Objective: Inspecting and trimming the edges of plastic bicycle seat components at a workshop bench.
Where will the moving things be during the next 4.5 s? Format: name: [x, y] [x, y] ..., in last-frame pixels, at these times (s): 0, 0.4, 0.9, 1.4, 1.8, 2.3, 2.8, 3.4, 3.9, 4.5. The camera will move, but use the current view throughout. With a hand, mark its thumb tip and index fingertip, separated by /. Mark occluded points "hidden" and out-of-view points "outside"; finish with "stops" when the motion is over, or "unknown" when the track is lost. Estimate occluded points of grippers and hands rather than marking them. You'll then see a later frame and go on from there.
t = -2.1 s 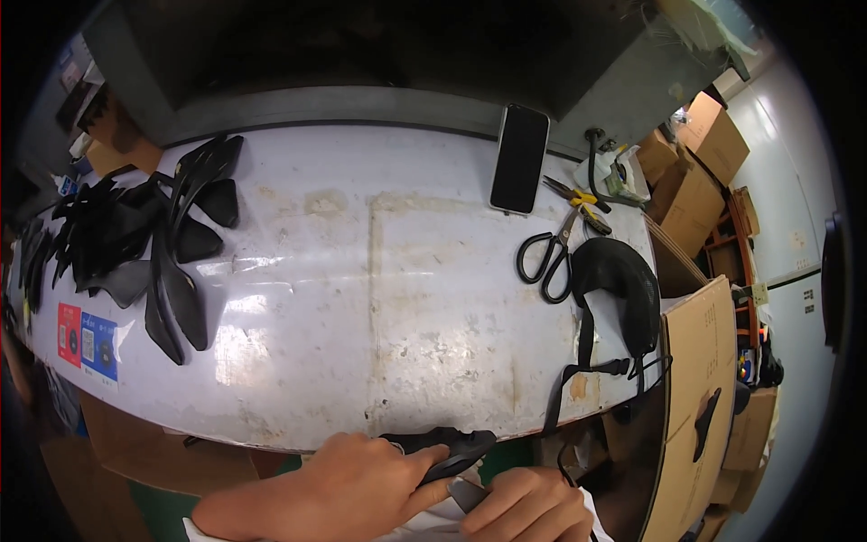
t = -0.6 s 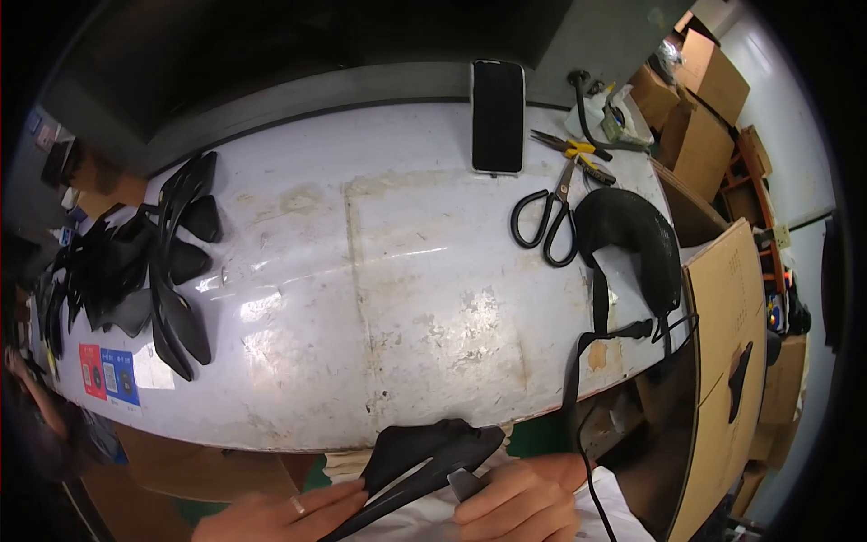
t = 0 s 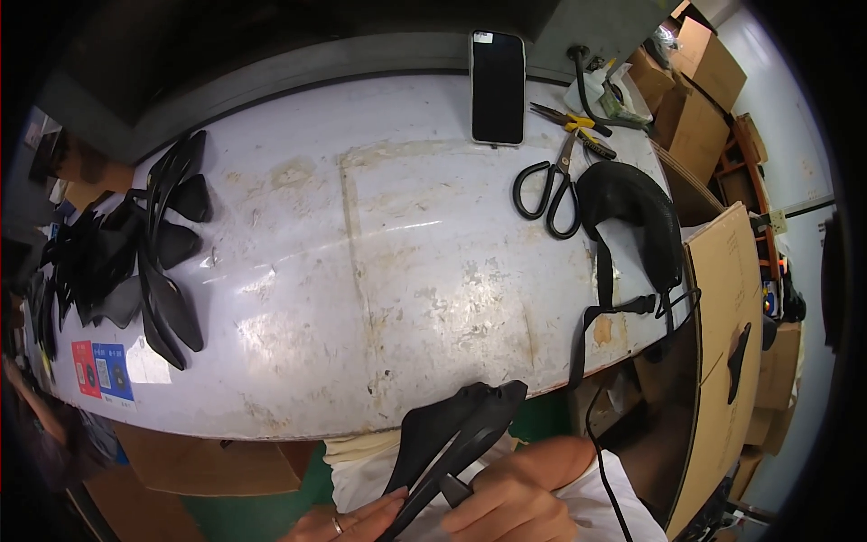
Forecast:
black plastic bicycle seat shell: [440, 436] [452, 433] [474, 399] [473, 417] [486, 420] [503, 368] [506, 374] [400, 465] [422, 430] [426, 442]
trimming knife with worn brown handle: [458, 492] [443, 503] [429, 519] [546, 489] [531, 441] [452, 516] [456, 520] [499, 471] [420, 444] [434, 454]
left hand: outside/[397, 508] [400, 535]/[404, 498] [438, 506]/[424, 459] [418, 502]/[421, 459] [439, 526]/[443, 461] [478, 480]/[472, 416] [487, 485]/[474, 413] [395, 454]/[411, 419] [454, 430]/[453, 415] [446, 438]/[456, 423]
right hand: outside outside outside outside/[540, 521] outside/[538, 524] outside outside outside/[568, 526] outside/[463, 529] outside/[483, 532]

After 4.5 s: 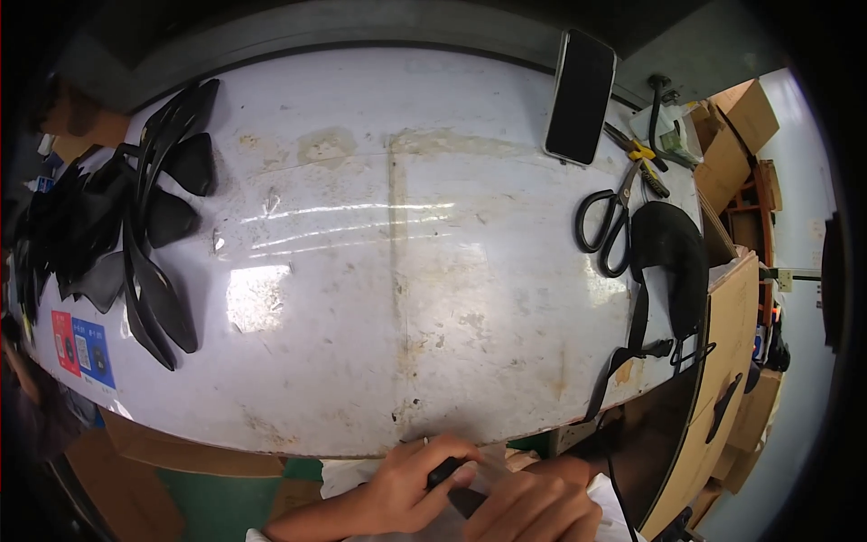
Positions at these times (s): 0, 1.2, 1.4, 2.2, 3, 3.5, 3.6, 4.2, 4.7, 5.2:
black plastic bicycle seat shell: [443, 472] [417, 489] [411, 491] [406, 490] [413, 482] [398, 483] [394, 480] [400, 476] [413, 472] [406, 487]
trimming knife with worn brown handle: [467, 501] [603, 462] [479, 481] [469, 473] [477, 473] [469, 460] [458, 468] [590, 494] [591, 524] [598, 521]
left hand: [464, 469]/[475, 455] [455, 489]/[456, 464] [442, 492]/[457, 465] [447, 497]/[453, 468] [447, 490]/[455, 444] [433, 487]/[445, 443] [428, 488]/[441, 444] [424, 486]/[441, 442] [429, 471]/[453, 446] [437, 480]/[446, 460]
right hand: outside outside/[519, 539] outside outside outside outside outside outside/[507, 540] outside [539, 522]/[549, 504]

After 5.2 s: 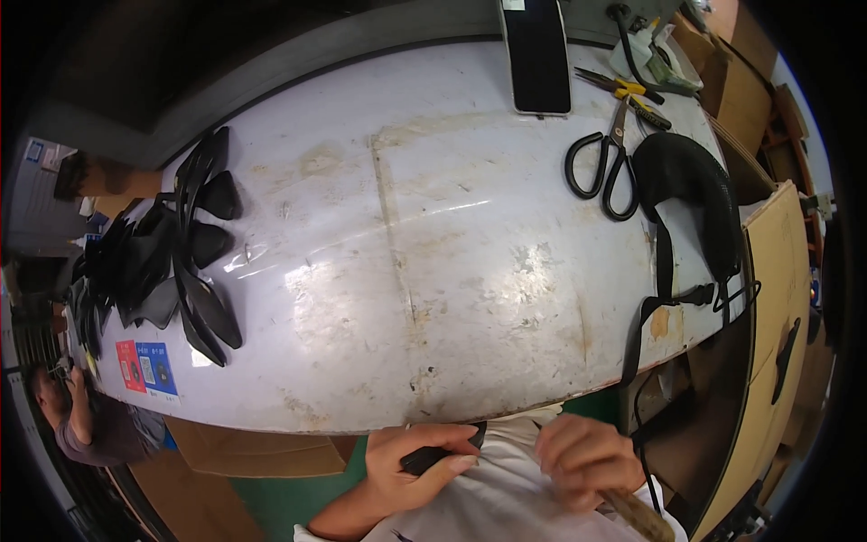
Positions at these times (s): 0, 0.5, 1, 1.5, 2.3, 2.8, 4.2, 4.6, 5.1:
black plastic bicycle seat shell: [428, 458] [416, 477] [415, 445] [407, 416] [487, 433] [470, 408] [430, 441] [410, 408] [412, 414]
trimming knife with worn brown handle: [623, 501] [563, 279] stops
left hand: [458, 451]/[472, 431] [220, 512]/[286, 503] [363, 500]/[330, 414] [471, 450]/[397, 387] [486, 439]/[435, 391] [381, 318]/[374, 344] [350, 484]/[359, 398] [321, 422]/[346, 362] [321, 444]/[335, 360]
right hand: [564, 501]/[575, 480] [478, 467]/[477, 414] [479, 462]/[487, 435] [469, 450]/[482, 420] [520, 473]/[526, 426] [571, 458]/[572, 417] [512, 457]/[546, 435] [475, 434]/[525, 379] [489, 409]/[531, 378]

